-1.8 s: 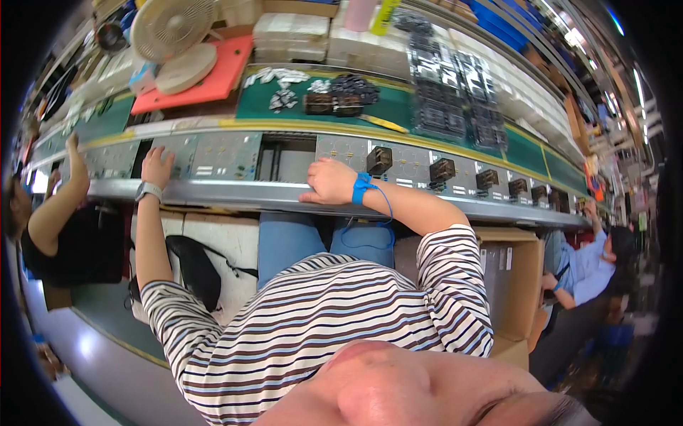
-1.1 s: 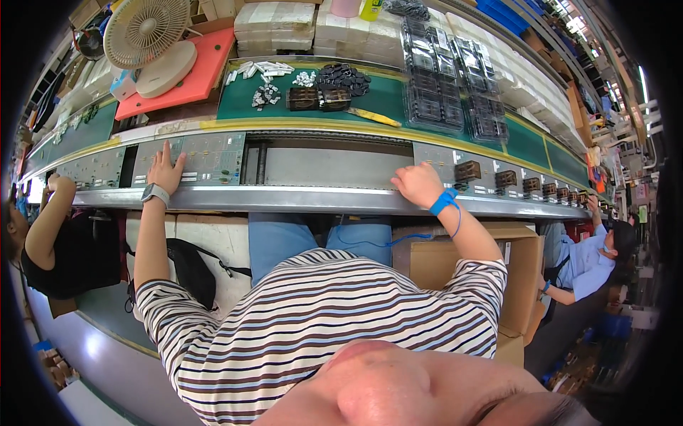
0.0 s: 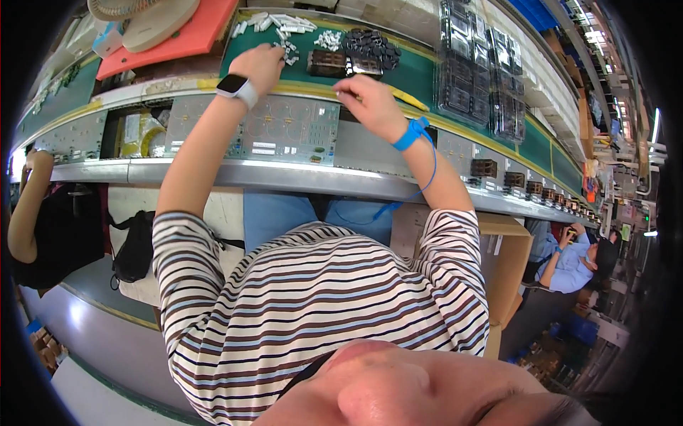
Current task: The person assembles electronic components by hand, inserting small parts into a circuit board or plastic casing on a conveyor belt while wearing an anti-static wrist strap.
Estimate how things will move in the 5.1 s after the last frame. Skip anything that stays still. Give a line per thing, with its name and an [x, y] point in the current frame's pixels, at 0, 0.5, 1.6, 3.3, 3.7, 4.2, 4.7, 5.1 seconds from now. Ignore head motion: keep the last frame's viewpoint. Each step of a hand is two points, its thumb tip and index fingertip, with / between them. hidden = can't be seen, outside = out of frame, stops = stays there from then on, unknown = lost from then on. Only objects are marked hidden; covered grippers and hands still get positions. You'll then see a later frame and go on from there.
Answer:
black disc component: hidden hidden hidden [393, 108] [379, 114] [380, 116] [379, 117] [364, 123]
long white connector: hidden hidden hidden hidden [266, 22] [298, 65] [317, 112] [322, 107]
small white connector: [338, 93] [338, 128] [342, 130] hidden [338, 131] [338, 131] [338, 131] hidden
small grey component: [283, 55] [318, 81] [340, 127] hidden [325, 115] [325, 115] hidden hidden
left hand: [279, 64]/[278, 57] [306, 81]/[306, 74] [332, 139]/[335, 134] [333, 137]/[340, 133] [263, 23]/[258, 17] [296, 66]/[289, 60] [314, 106]/[312, 101] [321, 106]/[317, 98]
right hand: [341, 97]/[338, 89] [341, 130]/[342, 127] [344, 135]/[338, 128] [386, 110]/[383, 101] [372, 119]/[368, 111] [366, 121]/[360, 114] [361, 118]/[354, 112] [351, 125]/[343, 118]

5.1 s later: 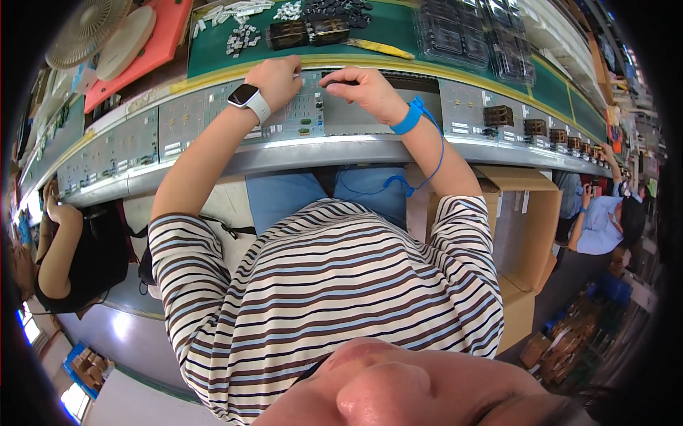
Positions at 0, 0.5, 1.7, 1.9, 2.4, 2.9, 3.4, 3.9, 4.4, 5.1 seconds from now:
grey circuit board: [279, 111] [279, 106] [311, 101] [311, 101] [311, 101] [311, 101] [341, 102] [355, 102] stops
grey circuit board: [193, 125] [192, 124] [224, 116] [224, 116] [224, 116] [224, 116] [249, 111] [265, 110] stops
dark copper-wound transformer: [328, 30] [328, 30] [328, 30] [328, 30] [328, 30] [328, 30] [327, 28] [364, 56] [393, 101] [392, 103]
black disc component: [332, 82] [295, 117] [333, 120] [333, 121] [333, 121] [334, 122] [374, 122] stops
long white connector: [297, 78] [377, 81] stops
small grey component: hidden hidden hidden hidden hidden hidden hidden [237, 38] [248, 36] [302, 93]
left hand: [299, 77]/[294, 70] [208, 116]/[201, 103] [253, 126]/[234, 100] [255, 125]/[237, 100] [256, 127]/[236, 103] [258, 130]/[238, 104] [285, 135]/[268, 104] [232, 45]/[235, 38] [238, 45]/[246, 36] [296, 97]/[299, 89]
right hand: [330, 89]/[321, 84] [297, 121]/[296, 115] [340, 123]/[334, 117] [345, 125]/[338, 122] [346, 124]/[341, 120] [341, 126]/[339, 122] [332, 40]/[328, 12] [366, 74]/[361, 43] [400, 109]/[389, 85] [399, 111]/[383, 84]

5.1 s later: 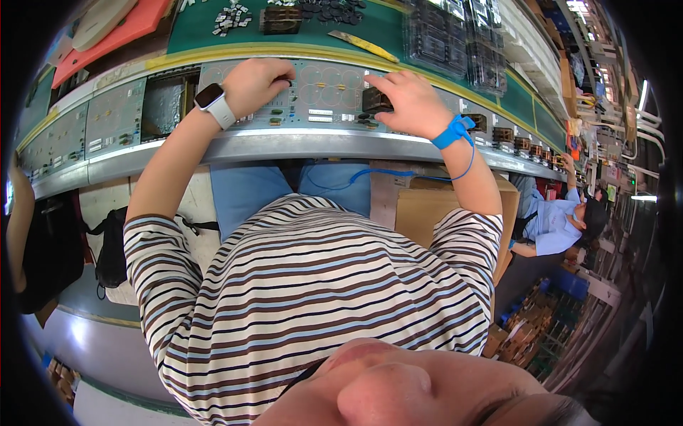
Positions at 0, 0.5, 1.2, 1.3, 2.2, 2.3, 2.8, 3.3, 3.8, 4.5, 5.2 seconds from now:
grey circuit board: [114, 118] [114, 118] [114, 118] [114, 118] [114, 118] [114, 118] [114, 118] [114, 118] [114, 118] [119, 117] [158, 108]
black disc component: hidden hidden hidden hidden hidden hidden hidden [340, 1] [326, 12] [266, 105] [267, 110]
long white connector: hidden hidden hidden hidden hidden outside [252, 29] [268, 57] [274, 66] stops
small white connector: hidden hidden outside outside [299, 87] [298, 86] [297, 84] [297, 84] [297, 84] hidden hidden
left hand: [284, 84]/[288, 76] [288, 95]/[291, 88] [273, 47]/[279, 40] [238, 6]/[239, 3] outside outside [249, 24]/[256, 18] [270, 56]/[270, 51] [272, 65]/[270, 59] [145, 103]/[129, 89] [196, 113]/[175, 84]
right hand: [385, 109]/[372, 82] [307, 19]/[299, 10] outside outside [306, 86]/[305, 86] [305, 86]/[304, 86] [346, 13]/[341, 3] [342, 9]/[339, 2] [328, 14]/[326, 6] [273, 106]/[268, 105] [275, 110]/[270, 107]

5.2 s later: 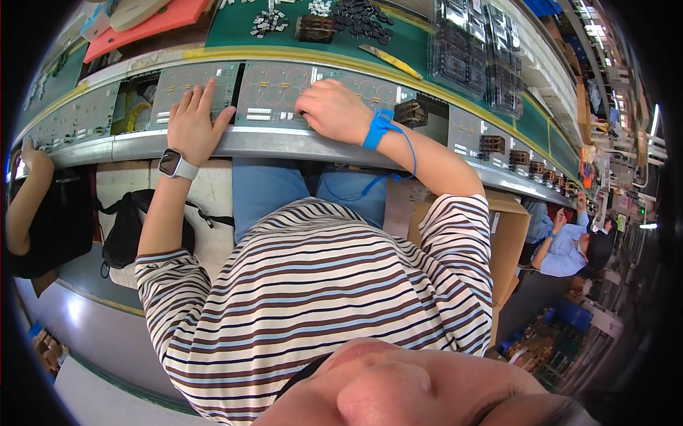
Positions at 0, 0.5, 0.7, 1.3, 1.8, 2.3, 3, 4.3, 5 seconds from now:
grey circuit board: [378, 104] [378, 104] [379, 104] [403, 114] [398, 111] stops
grey circuit board: [286, 96] [286, 96] [290, 96] [319, 99] stops
grey circuit board: [193, 97] [196, 97] [199, 97] [228, 94] stops
black disc component: [300, 114] [297, 114] [296, 116] [346, 126] [346, 126] [346, 126] hidden hidden hidden
black disc component: hidden hidden hidden [381, 27] [371, 29] [364, 44] [334, 120] [331, 136] [333, 119]
left hand: [229, 108]/[211, 77] [238, 111]/[221, 80] [238, 113]/[222, 82] [267, 104]/[259, 76] [339, 84]/[339, 74] [332, 82]/[333, 72] [257, 102]/[252, 76] [324, 147]/[323, 142] [258, 101]/[248, 78]
right hand: [307, 114]/[302, 112] [303, 117]/[299, 113] [306, 112]/[299, 106] [380, 34]/[380, 25] [370, 39]/[369, 26] [367, 52]/[363, 41] [341, 124]/[337, 119] [336, 137]/[332, 127] [340, 124]/[341, 118]

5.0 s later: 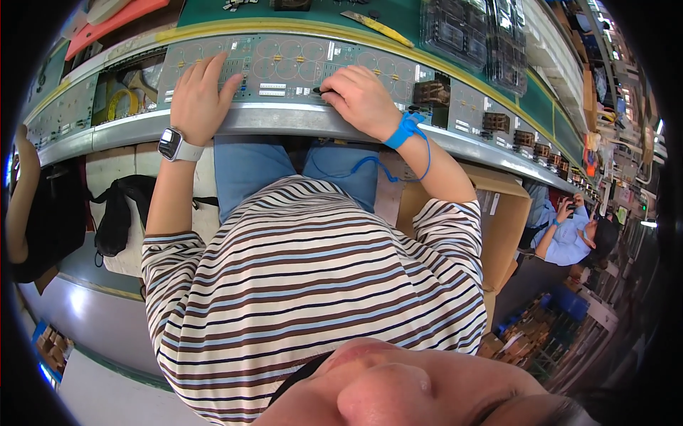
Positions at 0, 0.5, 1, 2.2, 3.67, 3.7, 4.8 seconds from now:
dark copper-wound transformer: [291, 4] [291, 4] [291, 4] [291, 4] [373, 68] stops
yellow utility knife: [379, 28] [379, 28] [379, 28] [379, 28] [422, 7] [424, 7] [404, 5]
black disc component: [319, 92] [318, 93] [317, 95] [351, 97] stops
left hand: [237, 76]/[226, 53] [239, 86]/[225, 61] [241, 87]/[228, 61] [269, 102]/[263, 65] [362, 81]/[371, 49] [362, 83]/[374, 51] [348, 78]/[362, 49]
right hand: [327, 96]/[328, 90] [325, 97]/[324, 93] [327, 97]/[326, 99] [422, 32]/[442, 8] [415, 16]/[425, 11] [417, 17]/[426, 12] [398, 16]/[405, 10]

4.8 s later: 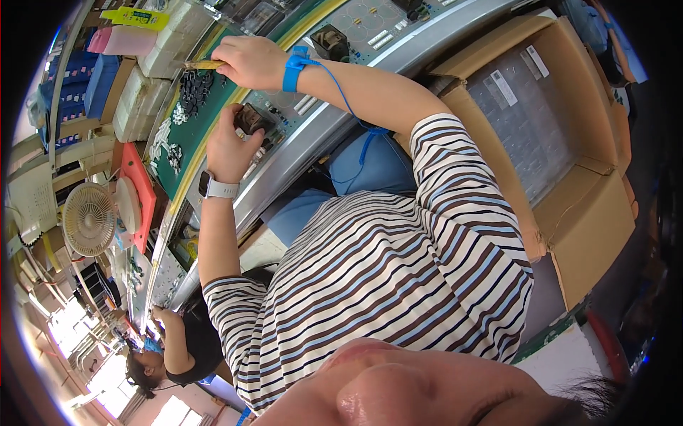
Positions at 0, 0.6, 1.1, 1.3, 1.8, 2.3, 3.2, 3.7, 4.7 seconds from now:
yellow utility knife: [208, 65] [204, 58] [206, 62] [207, 64] [208, 70] [181, 27] [197, 6] [196, 6] [224, 46]
left hand: [261, 132]/[242, 108] [250, 128]/[230, 111] [254, 129]/[232, 110] [259, 128]/[239, 108] [214, 75]/[217, 52] [186, 28]/[197, 27] [202, 5]/[210, 3] [200, 6]/outside [223, 53]/[226, 37]
right hand: [220, 71]/[216, 62] [213, 64]/[211, 55] [214, 68]/[212, 60] [218, 69]/[214, 60] [206, 72]/[205, 67] [244, 1]/outside [251, 0]/outside unknown

